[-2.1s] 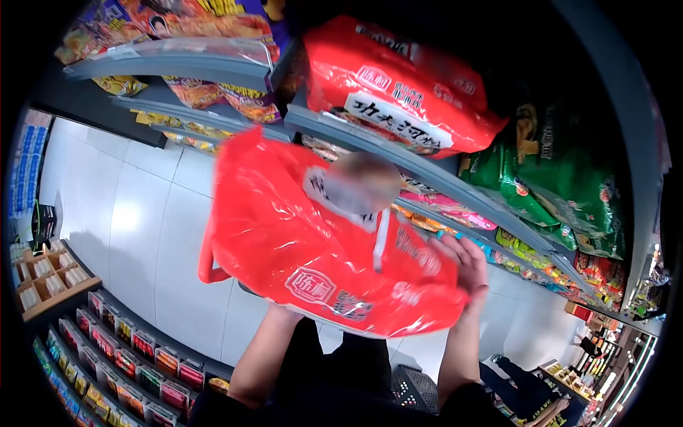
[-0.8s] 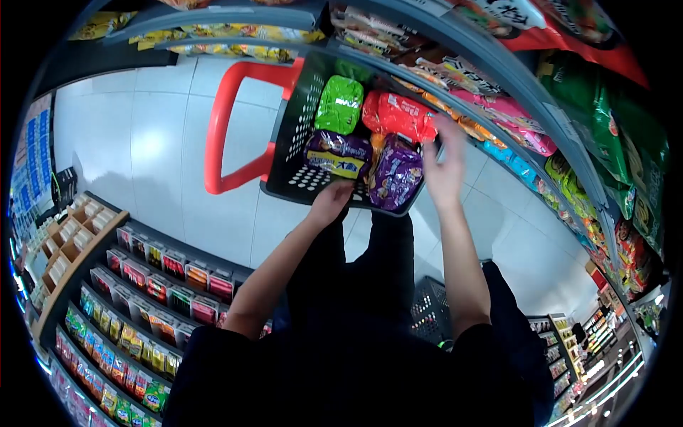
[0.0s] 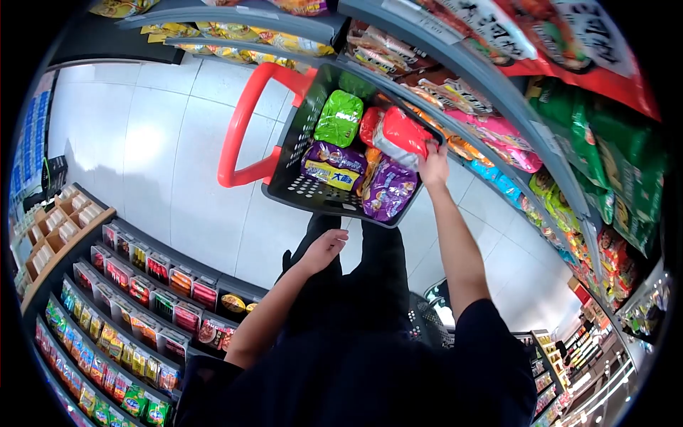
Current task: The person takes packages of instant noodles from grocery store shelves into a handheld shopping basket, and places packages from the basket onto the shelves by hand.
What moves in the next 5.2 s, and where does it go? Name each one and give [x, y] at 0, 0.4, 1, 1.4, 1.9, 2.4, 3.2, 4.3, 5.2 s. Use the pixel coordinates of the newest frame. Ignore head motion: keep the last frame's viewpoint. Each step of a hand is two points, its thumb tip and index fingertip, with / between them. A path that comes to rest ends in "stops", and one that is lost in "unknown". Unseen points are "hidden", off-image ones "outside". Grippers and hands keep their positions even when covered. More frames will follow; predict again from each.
red and white Indomie multipack: [403, 136] [414, 242] hidden hidden hidden hidden hidden hidden hidden
purple noodle multipack: [390, 189] [390, 189] [390, 189] [390, 189] [390, 189] [390, 189] [389, 191] [503, 334] [614, 358]
left hand: [343, 244]/[346, 235] [359, 202]/[406, 216] unknown
right hand: [421, 154]/[429, 145] [477, 258]/[481, 244] unknown

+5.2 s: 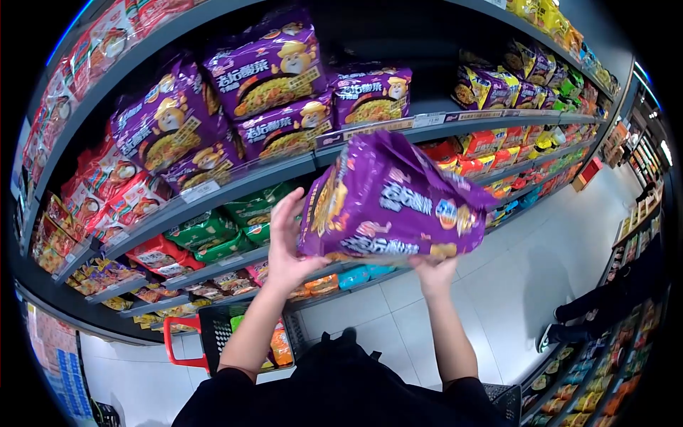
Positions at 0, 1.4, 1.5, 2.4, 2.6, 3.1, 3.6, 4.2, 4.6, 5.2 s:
purple noodle multipack: [393, 203] [347, 50] [345, 50] [304, 59] stops
black shopping basket with red handle: [245, 337] [245, 337] [245, 337] [245, 337] [245, 337] [245, 337] [242, 339] [276, 335] [326, 320] [408, 290]
left hand: [334, 263]/[293, 196] [384, 98]/[371, 75] [381, 120]/[373, 97] [293, 397]/[295, 397] [253, 389]/[255, 387] [157, 350]/[157, 347] [174, 343]/[176, 345] [205, 343]/[206, 345] [259, 333]/[260, 335] [375, 307]/[374, 311]
right hand: [408, 259]/[432, 231] [399, 54]/[399, 46] [404, 54]/[407, 40] [387, 294]/[385, 291] [410, 308]/[412, 310] [330, 303]/[331, 301] [360, 393]/[360, 392] [335, 365]/[336, 362] [340, 355]/[342, 350] [371, 309]/[377, 300]

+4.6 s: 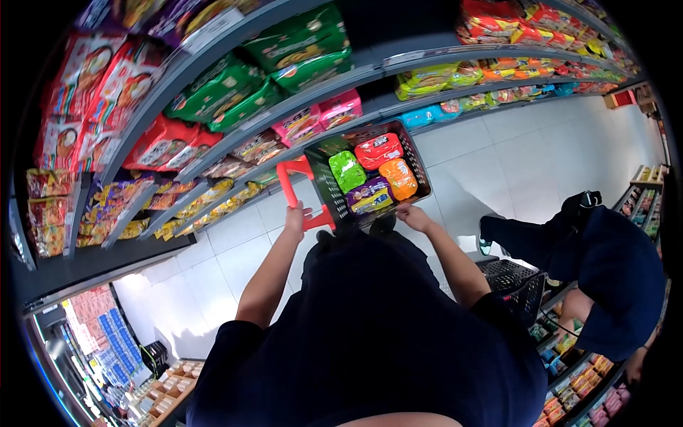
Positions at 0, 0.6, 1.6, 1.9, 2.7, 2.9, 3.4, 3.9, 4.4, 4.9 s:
purple and yellow noodle multipack: [369, 196] [369, 196] [369, 196] [369, 196] [369, 196] [369, 196] [369, 196] [369, 196] [369, 196] [573, 126]
black shopping basket with red handle: [368, 176] [462, 141] [538, 117] [552, 113] [574, 108] [583, 111] [590, 110] [597, 102] stops
left hand: [301, 201]/[300, 204] [439, 158]/[435, 164] [518, 122]/[526, 110] [540, 116]/[541, 106] [565, 115]/[561, 114] [576, 116]/[572, 116] [578, 108]/[577, 108] [588, 106]/[589, 103] [592, 102]/[590, 101] [595, 100]/[594, 101]
right hand: [397, 216]/[397, 210] [433, 161]/[437, 151] [530, 140]/[525, 130] [543, 136]/[537, 128] [571, 133]/[570, 131] [582, 135]/[580, 135] [583, 131]/[582, 127] [596, 127]/[597, 124] [594, 126]/[592, 124] [571, 123]/[569, 126]

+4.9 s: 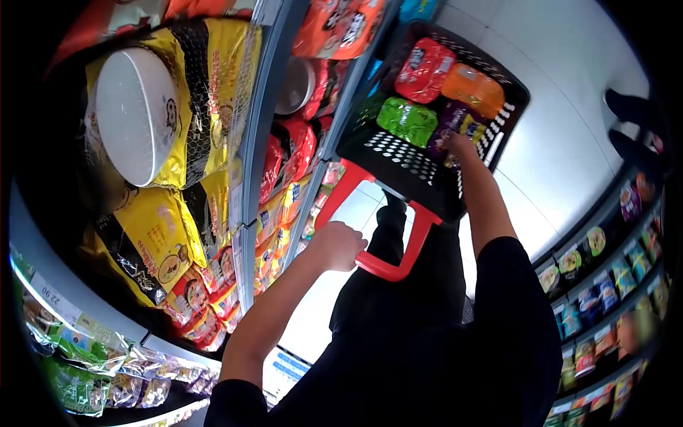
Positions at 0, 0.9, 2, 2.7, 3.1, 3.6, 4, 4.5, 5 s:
purple and yellow noodle multipack: [459, 130] [357, 269] [263, 367] [186, 384] [166, 383] [171, 373] [168, 373] [170, 374] hidden
black shopping basket with red handle: [432, 120] [414, 121] hidden [436, 114] stops
left hand: [349, 256]/[353, 249] [345, 314]/[343, 300] [281, 372]/[278, 360] [196, 397]/[185, 389] [182, 399]/[172, 389] [178, 390]/[169, 382] [182, 391]/[170, 380] [260, 356]/[259, 354] [294, 310]/[293, 299]
right hand: [443, 142]/[448, 139] [367, 321]/[345, 308] [238, 383]/[229, 380] [194, 398]/[183, 400] [178, 399]/[167, 394] [173, 394]/[167, 391] [220, 379]/[211, 383] [387, 300]/[389, 291] [385, 291]/[385, 292]

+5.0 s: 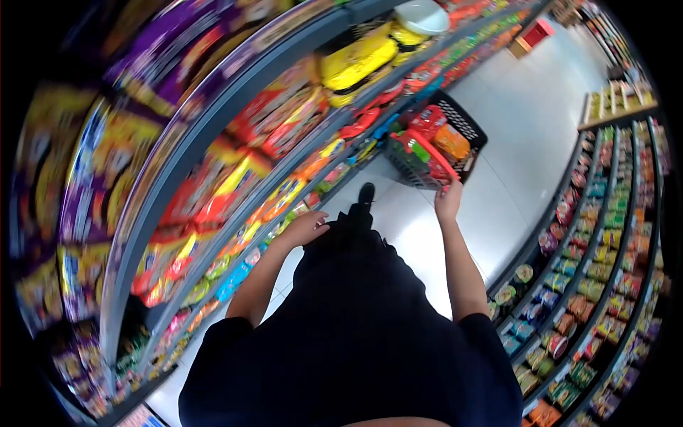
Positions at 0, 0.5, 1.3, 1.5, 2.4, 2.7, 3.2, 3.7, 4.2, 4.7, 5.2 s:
bright green noodle multipack: [419, 152] [419, 152] [416, 143] [411, 149] [531, 12] outside hidden hidden outside stops
black shopping basket with red handle: [435, 141] [440, 137] [453, 121] [452, 115] [503, 76] [503, 76] [503, 76] [503, 76] [503, 76] [489, 70] [500, 104]
left hand: [327, 228]/[326, 217] [450, 147]/[444, 145] [448, 146]/[444, 146] [452, 142]/[447, 143] [505, 2]/outside outside unknown
right hand: [442, 187]/[451, 175] [451, 175]/[460, 170] [430, 149]/[431, 152] [423, 150]/[421, 150] [564, 7]/outside unknown

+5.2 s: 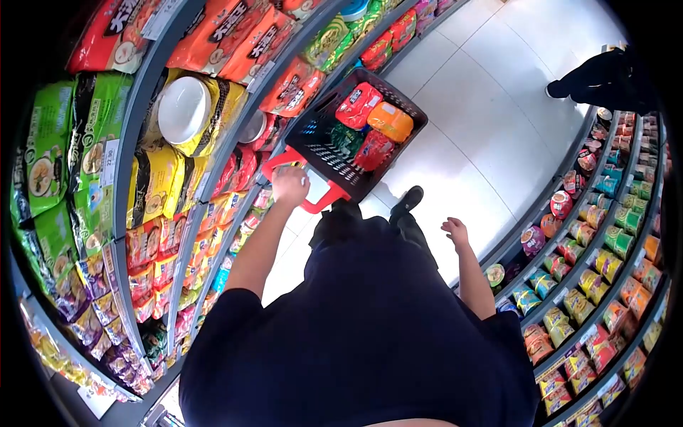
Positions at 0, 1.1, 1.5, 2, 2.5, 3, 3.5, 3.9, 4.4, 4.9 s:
red Datangwang noodle multipack: [359, 106] [359, 106] [359, 106] [352, 107] [352, 102] [298, 56] [352, 67] [249, 34] hidden hidden
black shopping basket with red handle: [357, 133] [315, 114] [297, 126] [302, 128] stops
left hand: [306, 178]/[302, 176] [293, 175]/[294, 171] [291, 178]/[289, 160] [295, 179]/[296, 162] [306, 170]/[305, 167] [303, 86]/[338, 68] [296, 117]/[332, 102] [233, 122]/[205, 118] unknown
right hand: [447, 221]/[446, 219] [424, 106]/[422, 106] [376, 94]/[369, 94] [366, 94]/[367, 93] [359, 86]/[364, 82] [308, 30]/[284, 31] [386, 15]/[368, 35] [349, 18]/[316, 6] unknown

